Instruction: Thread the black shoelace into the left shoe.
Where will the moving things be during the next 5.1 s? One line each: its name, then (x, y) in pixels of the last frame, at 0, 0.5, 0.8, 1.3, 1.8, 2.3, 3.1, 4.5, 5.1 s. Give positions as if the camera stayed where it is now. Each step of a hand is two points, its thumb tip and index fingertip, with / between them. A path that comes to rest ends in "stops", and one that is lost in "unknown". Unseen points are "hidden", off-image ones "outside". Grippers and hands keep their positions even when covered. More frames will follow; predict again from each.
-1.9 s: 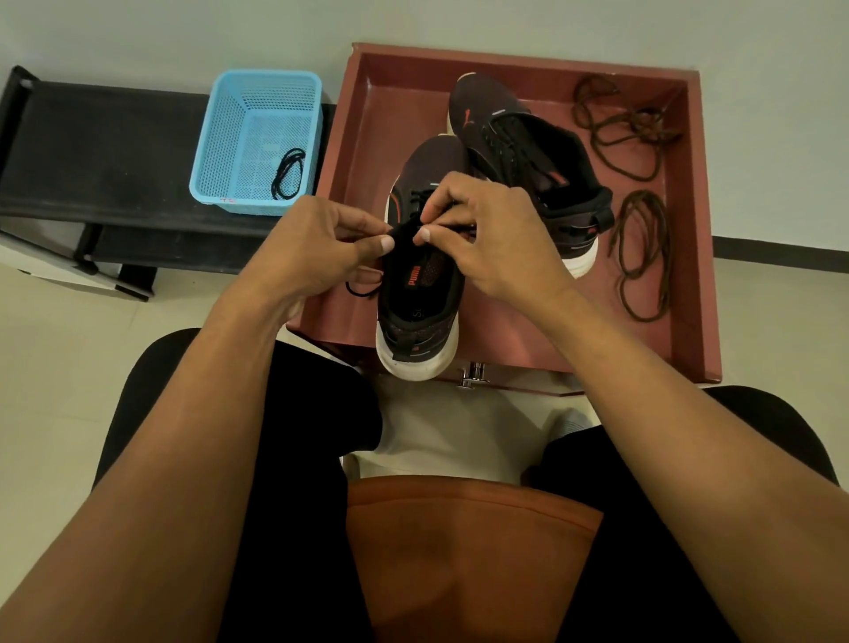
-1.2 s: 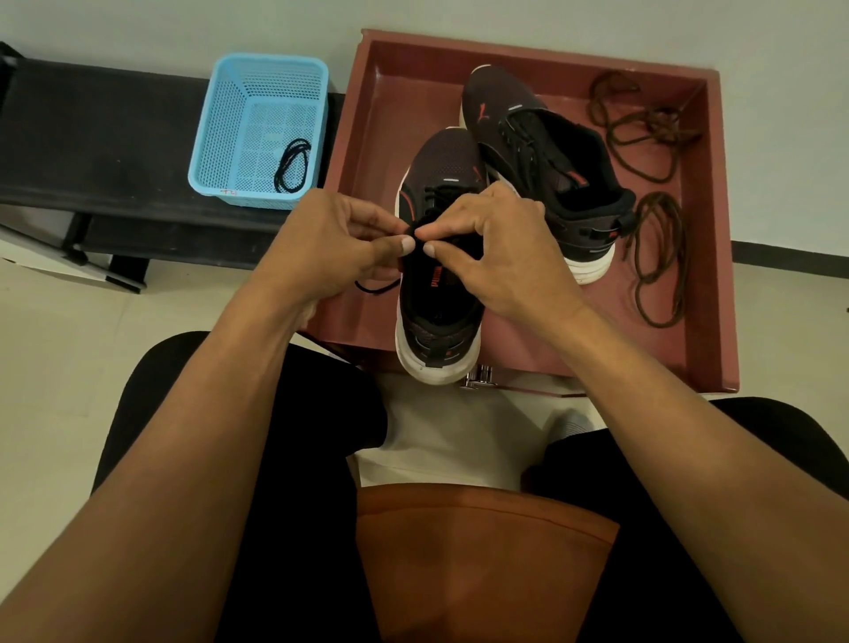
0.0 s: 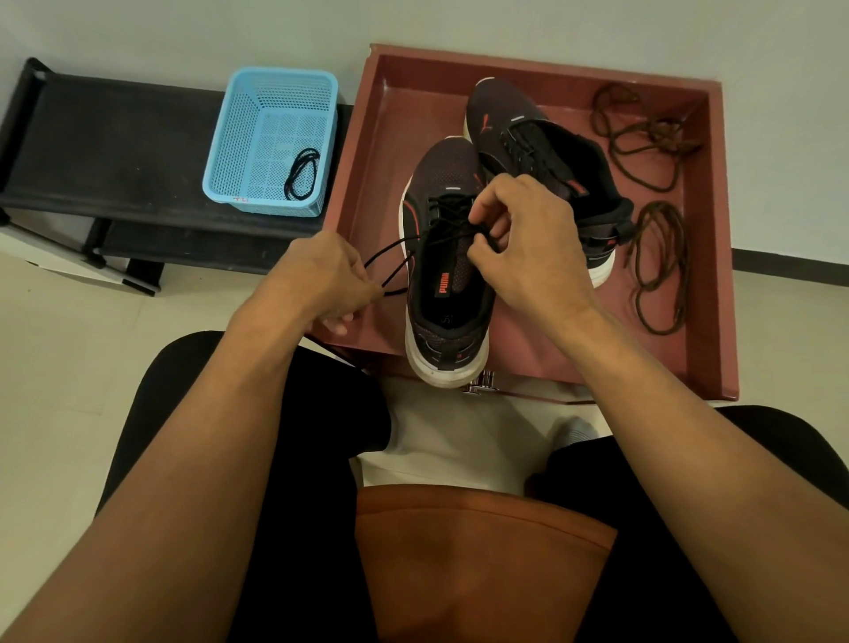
black shoelace: (422, 239) (425, 234) (429, 229) (414, 222) (436, 208) (463, 208) (473, 241) (464, 231) (456, 226)
left hand: (373, 290)/(365, 294) (403, 252)/(377, 241) (386, 196)/(385, 190) (419, 170)/(437, 142) (406, 188)/(427, 183) (459, 206)/(457, 198) (473, 247)/(471, 241) (447, 263)/(425, 210) (421, 227)/(406, 235)
right hand: (477, 240)/(474, 220) (477, 226)/(474, 207) (486, 212)/(481, 197) (408, 247)/(415, 242) (465, 208)/(466, 216) (471, 215)/(484, 221) (479, 259)/(487, 254) (522, 285)/(529, 293) (494, 250)/(489, 244)

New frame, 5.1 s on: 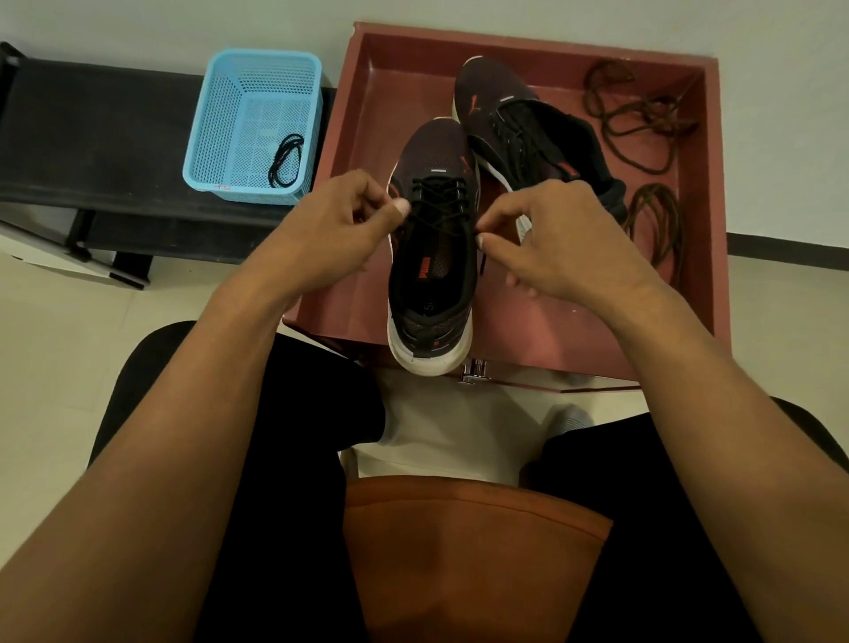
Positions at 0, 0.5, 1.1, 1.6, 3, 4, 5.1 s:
black shoelace: (442, 212) (440, 218) (438, 219) (440, 212) (440, 187) (445, 193) (439, 217)
left hand: (406, 213)/(391, 222) (379, 222)/(382, 241) (365, 208)/(356, 243) (405, 165)/(384, 192) (425, 184)/(425, 194) (425, 197)/(412, 196) (417, 230)/(398, 227)
right hand: (481, 237)/(476, 230) (511, 252)/(511, 261) (518, 252)/(518, 262) (499, 169)/(505, 196) (442, 200)/(433, 209) (474, 175)/(470, 181) (471, 230)/(473, 227)

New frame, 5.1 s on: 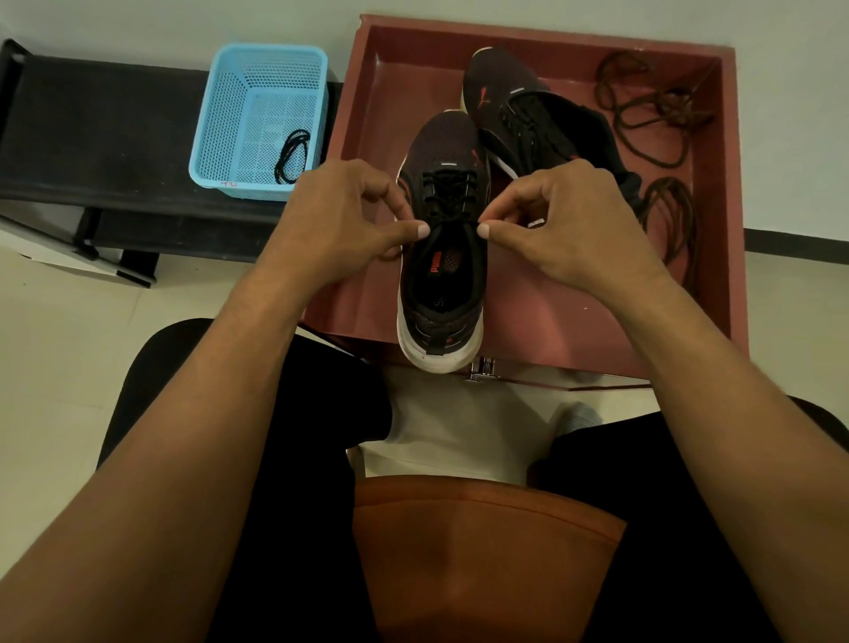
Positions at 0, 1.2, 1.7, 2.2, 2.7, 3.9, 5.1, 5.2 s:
black shoelace: (450, 212) (453, 198) (457, 195) (462, 204) (464, 206) (454, 198) (460, 208) (459, 207)
left hand: (427, 226)/(407, 223) (440, 204)/(442, 211) (444, 207)/(454, 205) (451, 215)/(466, 200) (461, 224)/(458, 207) (435, 209)/(432, 193) (449, 232)/(443, 218) (448, 232)/(439, 218)
right hand: (482, 225)/(484, 222) (474, 192)/(475, 202) (475, 211)/(469, 197) (468, 209)/(469, 198) (470, 224)/(462, 200) (474, 207)/(477, 186) (462, 218)/(467, 199) (462, 227)/(461, 202)

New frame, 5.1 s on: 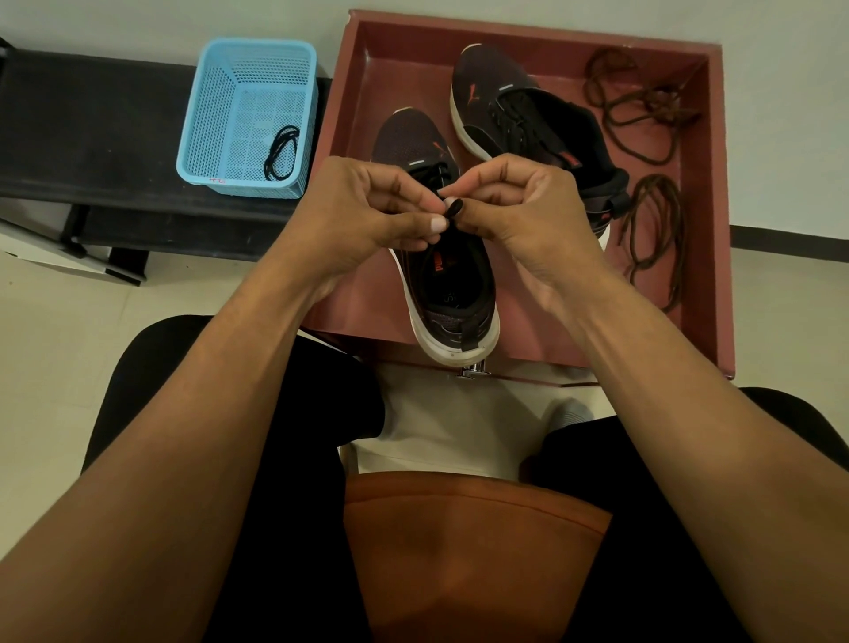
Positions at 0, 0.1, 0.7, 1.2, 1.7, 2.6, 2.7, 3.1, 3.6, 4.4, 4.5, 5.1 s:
black Puma sneaker (left foot): (438, 240) (438, 240) (438, 240) (438, 240) (438, 240) (438, 240) (438, 240) (438, 240) (435, 236) (403, 185) (399, 172) (383, 132)
black shoelace: (447, 204) (446, 204) (438, 200) (444, 196) (441, 195) (442, 206) (442, 206) (393, 91) stops
left hand: (438, 229)/(432, 214) (436, 229)/(427, 215) (428, 208)/(434, 203) (437, 212)/(441, 194) (437, 193)/(444, 212) (414, 198)/(419, 216) (414, 199)/(418, 217) (421, 174)/(416, 208) (442, 269)/(399, 260) (391, 203)/(378, 203) (382, 183)/(370, 178) (367, 140)/(358, 148)
right hand: (451, 215)/(456, 196) (451, 224)/(449, 198) (449, 213)/(455, 198) (445, 205)/(459, 184) (443, 206)/(451, 187) (475, 217)/(479, 216) (476, 220)/(480, 219) (464, 241)/(481, 215) (478, 268)/(480, 225) (436, 206)/(444, 178) (427, 194)/(438, 168) (408, 154)/(418, 132)

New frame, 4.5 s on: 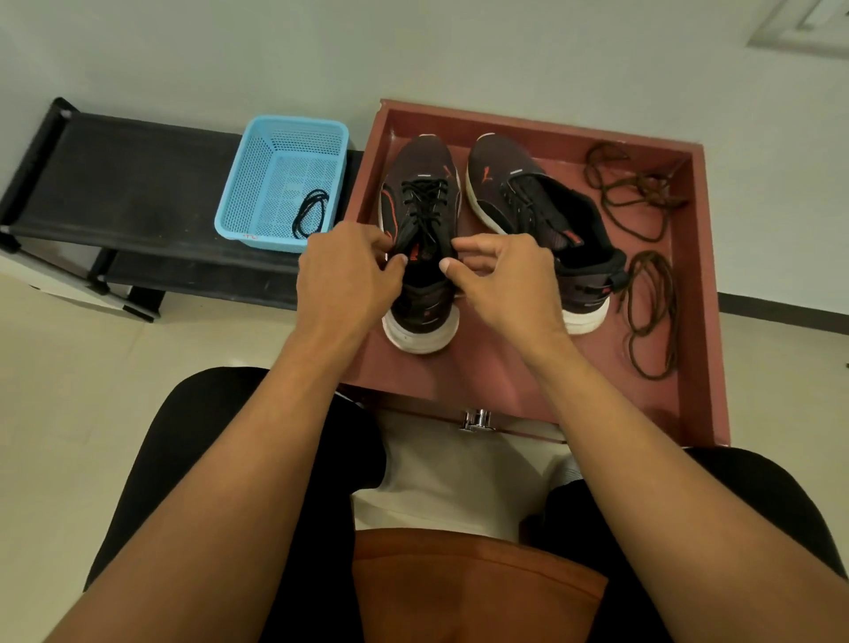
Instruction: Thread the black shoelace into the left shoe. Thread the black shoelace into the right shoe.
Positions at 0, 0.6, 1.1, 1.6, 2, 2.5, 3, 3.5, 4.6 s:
black Puma sneaker (left foot): (422, 243) (411, 211) stops
black Puma sneaker (right foot): (547, 225) (547, 225) (547, 225) (547, 225) (547, 225) (545, 243) (526, 301) (517, 317) (513, 331)
left hand: (406, 251)/(394, 244) (396, 215)/(385, 219) (404, 218)/(375, 201) (504, 219)/(486, 176) (550, 270)/(552, 221) (526, 267)/(524, 244) (499, 321)/(491, 310) (496, 341)/(479, 323) (282, 182)/(284, 179)
right hand: (445, 262)/(455, 239) (430, 226)/(439, 207) (431, 235)/(442, 207) (564, 193)/(577, 162) (599, 230)/(614, 204) (577, 262)/(587, 251) (555, 333)/(564, 322) (545, 347)/(561, 336) (302, 161)/(295, 150)

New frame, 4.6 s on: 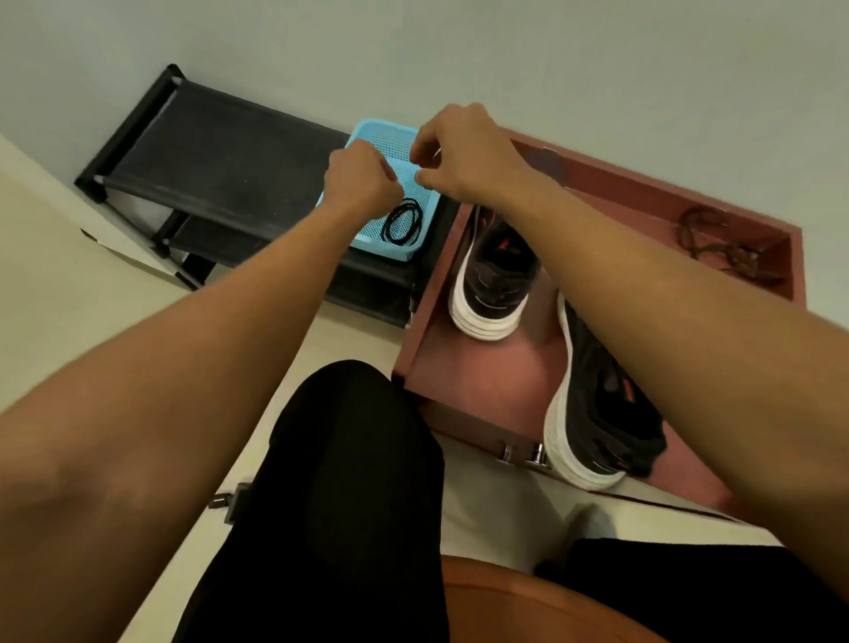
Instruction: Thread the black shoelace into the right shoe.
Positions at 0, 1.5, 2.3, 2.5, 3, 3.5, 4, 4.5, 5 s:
black shoelace: (402, 221) (512, 150) (714, 286) (706, 289) (700, 316) (709, 302) (706, 304) (686, 319) (640, 314)
left hand: (390, 187)/(391, 185) (528, 133)/(515, 119) (729, 258)/(722, 248) (724, 255)/(718, 245) (718, 276)/(715, 267) (694, 312)/(691, 311) (699, 288)/(682, 288) (674, 296)/(662, 292) (634, 313)/(632, 307)
right hand: (424, 173)/(417, 161) (548, 119)/(537, 95) (751, 260)/(755, 251) (744, 263)/(750, 255) (738, 266)/(740, 262) (782, 255)/(778, 255) (747, 258)/(748, 243) (678, 293)/(680, 285) (656, 316)/(655, 312)

